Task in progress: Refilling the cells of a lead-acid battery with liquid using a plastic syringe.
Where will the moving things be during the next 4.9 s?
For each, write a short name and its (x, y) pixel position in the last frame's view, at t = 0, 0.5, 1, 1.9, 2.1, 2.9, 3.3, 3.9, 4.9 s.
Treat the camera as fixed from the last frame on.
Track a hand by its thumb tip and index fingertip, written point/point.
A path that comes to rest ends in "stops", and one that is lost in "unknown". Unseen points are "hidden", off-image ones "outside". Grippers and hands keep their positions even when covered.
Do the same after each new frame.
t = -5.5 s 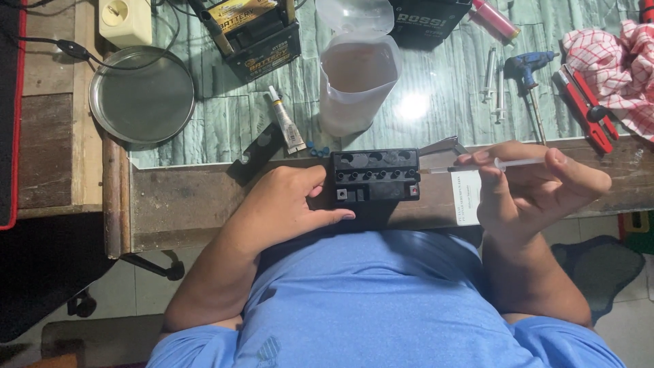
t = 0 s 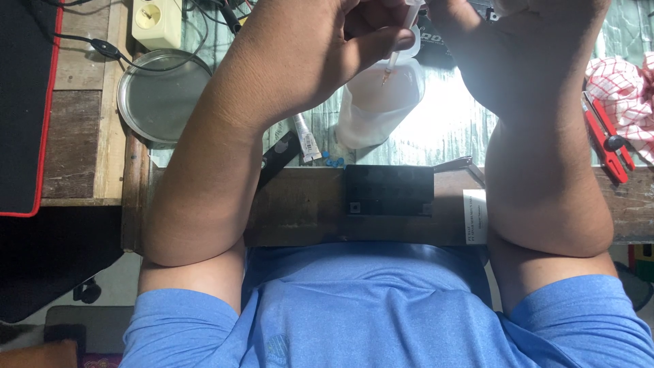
clear plastic syringe with needle: (405, 31) (399, 38) (402, 19) outside outside (452, 3) (563, 107) (523, 170) (505, 189)
left hand: (407, 40)/(399, 28) (400, 34)/(444, 20) (407, 35)/(396, 21) (386, 60)/outside (377, 74)/(346, 12) (308, 112)/(279, 63) (312, 165)/(286, 123) (338, 224)/(308, 210) (343, 222)/(324, 208)

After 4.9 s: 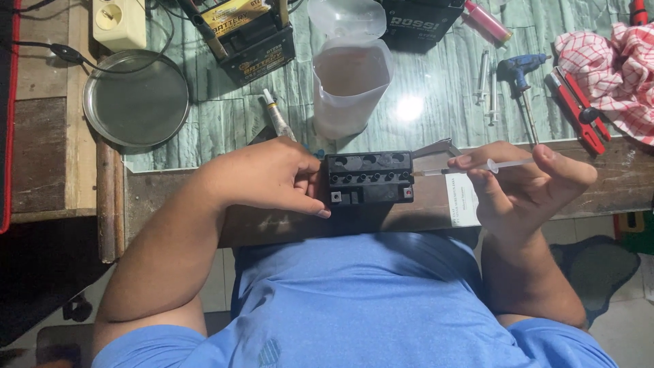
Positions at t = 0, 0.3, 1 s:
right hand: (481, 170)/(540, 156) (477, 169)/(523, 159) (480, 163)/(516, 162)

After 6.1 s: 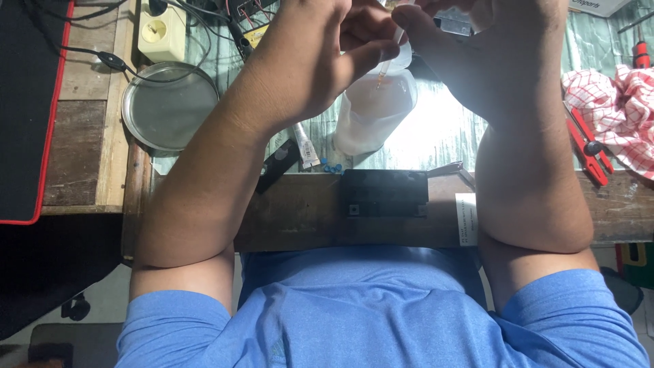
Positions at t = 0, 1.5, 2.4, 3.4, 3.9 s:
clear plastic syringe with needle: (396, 37) (555, 166) (494, 185) (488, 188) (484, 189)
left hand: (396, 52)/(395, 29) (362, 232)/(338, 171) (361, 229)/(348, 163) stops
right hand: (411, 9)/(417, 11) (556, 159)/outside (493, 184)/(569, 168) (493, 187)/(529, 181) (485, 181)/(514, 183)

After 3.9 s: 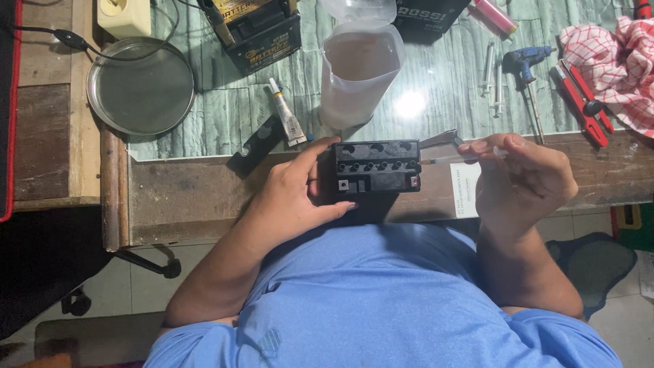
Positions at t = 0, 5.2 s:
clear plastic syringe with needle: (478, 155) outside
left hand: (350, 208)/(337, 139) outside

